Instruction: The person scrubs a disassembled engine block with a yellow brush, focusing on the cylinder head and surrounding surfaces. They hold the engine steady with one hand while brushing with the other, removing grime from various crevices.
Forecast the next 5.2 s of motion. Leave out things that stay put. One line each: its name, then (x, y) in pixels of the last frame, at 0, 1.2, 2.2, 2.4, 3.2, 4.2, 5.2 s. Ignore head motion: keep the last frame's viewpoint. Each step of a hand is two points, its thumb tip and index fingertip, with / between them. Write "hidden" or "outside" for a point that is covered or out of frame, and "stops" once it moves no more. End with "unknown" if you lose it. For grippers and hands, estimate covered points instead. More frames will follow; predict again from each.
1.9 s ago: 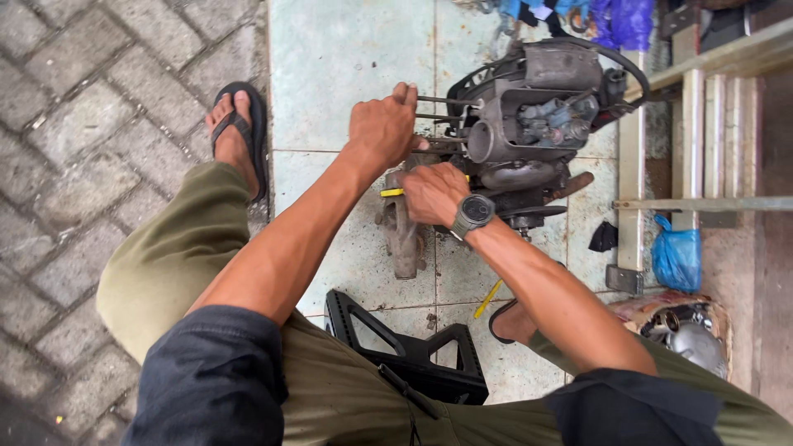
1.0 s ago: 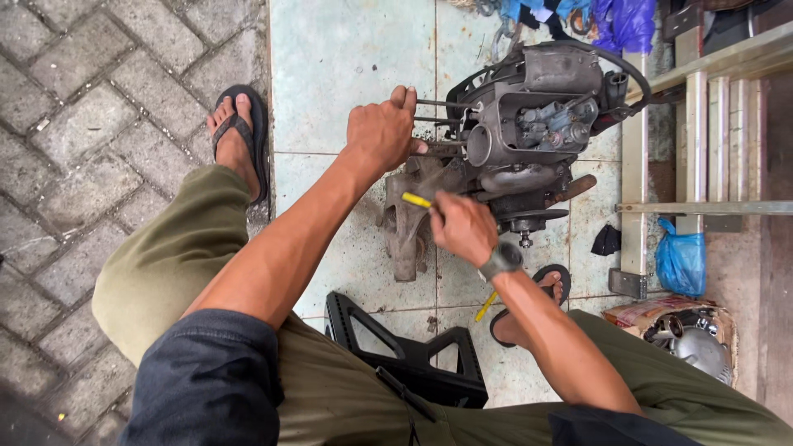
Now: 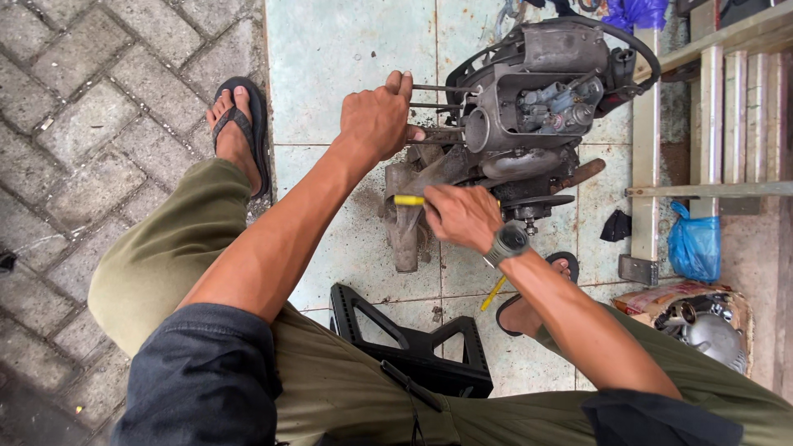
yellow wire brush: (416, 201) (445, 207) (476, 192) (478, 190) (469, 196) (448, 209) (464, 165)
right hand: (430, 205)/(433, 205) (453, 215)/(454, 220) (481, 210)/(478, 192) (486, 206)/(482, 185) (471, 208)/(469, 209) (453, 228)/(453, 229) (467, 181)/(469, 184)

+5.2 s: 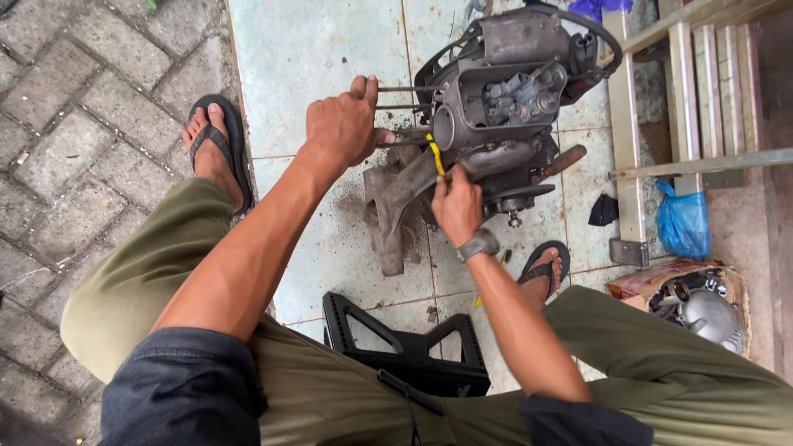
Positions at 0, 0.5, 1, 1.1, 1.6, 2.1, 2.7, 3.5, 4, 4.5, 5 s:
yellow wire brush: (439, 164) (442, 167) (444, 166) (439, 157) (453, 173) (430, 175) (440, 172) (446, 182) (445, 182) (443, 198) (437, 198)
right hand: (443, 179)/(445, 182) (448, 183)/(449, 174) (452, 184)/(454, 177) (446, 174)/(447, 163) (467, 193)/(468, 185) (434, 195)/(436, 194) (446, 187)/(443, 188) (454, 204)/(454, 203) (457, 201)/(455, 199) (454, 217)/(456, 212) (449, 213)/(448, 211)

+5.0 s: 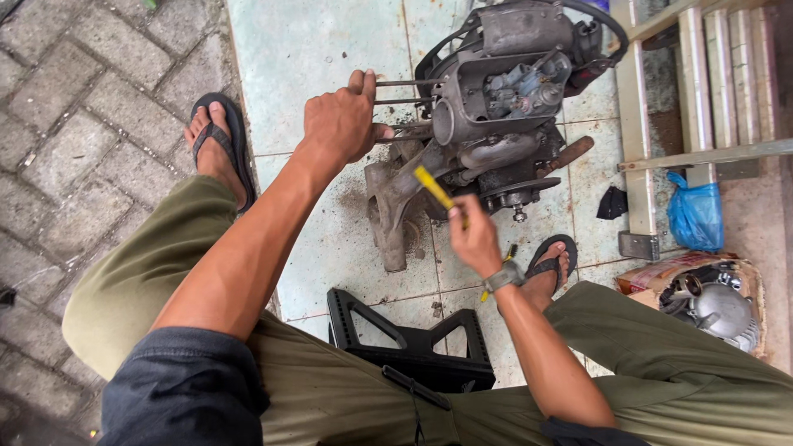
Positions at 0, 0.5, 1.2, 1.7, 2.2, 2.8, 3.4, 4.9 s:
yellow wire brush: (440, 195) (431, 199) (418, 221) (420, 169) (415, 163) (409, 165) (398, 180) (387, 184)
right hand: (452, 210)/(452, 207) (445, 211)/(444, 200) (436, 227)/(432, 228) (439, 180)/(437, 183) (438, 175)/(436, 173) (426, 178)/(430, 176) (416, 192)/(409, 192) (399, 204)/(396, 200)

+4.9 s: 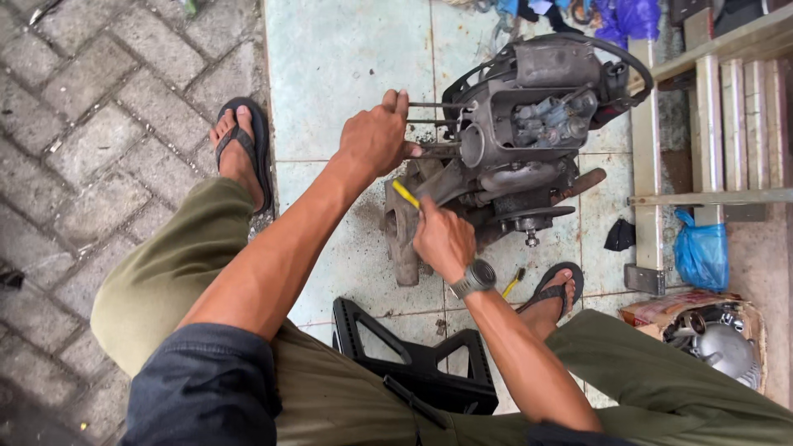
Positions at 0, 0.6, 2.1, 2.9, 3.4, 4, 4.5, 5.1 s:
yellow wire brush: (410, 198) (425, 188) (417, 199) (413, 194) (419, 233) (416, 254) (416, 259) (431, 245)
right hand: (420, 220)/(417, 215) (446, 199)/(437, 198) (440, 208)/(427, 202) (438, 199)/(429, 192) (446, 240)/(437, 235) (440, 263)/(432, 256) (439, 266)/(418, 256) (451, 255)/(444, 255)

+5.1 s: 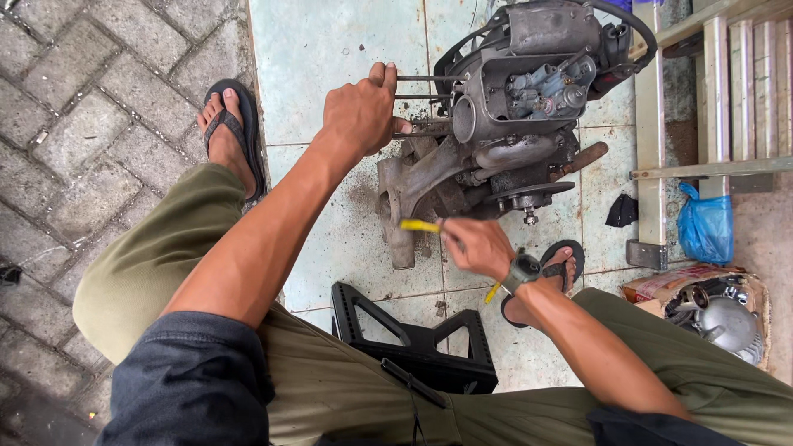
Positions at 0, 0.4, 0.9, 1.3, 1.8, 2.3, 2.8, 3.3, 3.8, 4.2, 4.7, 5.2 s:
yellow wire brush: (426, 227) (433, 217) (436, 202) (445, 198) (455, 207) (437, 216) (439, 212) (429, 220) (427, 225) (447, 209) (429, 215) (430, 210)
right hand: (446, 236)/(440, 236) (450, 228)/(445, 230) (448, 214)/(447, 214) (455, 214)/(459, 213) (459, 224)/(460, 222) (444, 227)/(445, 228) (445, 218)/(444, 224) (439, 227)/(439, 232) (431, 236)/(434, 240) (446, 216)/(447, 204) (435, 214)/(430, 212) (432, 214)/(434, 210)

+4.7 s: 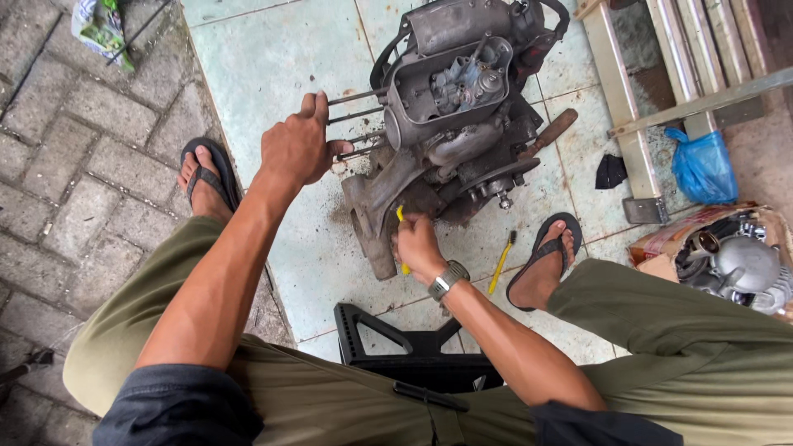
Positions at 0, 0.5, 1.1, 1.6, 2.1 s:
yellow wire brush: (401, 223) (404, 217) (401, 220) (402, 214) (424, 186)
right hand: (405, 221)/(403, 219) (407, 221)/(409, 216) (401, 226)/(405, 221) (402, 226)/(405, 221) (423, 195)/(428, 190)

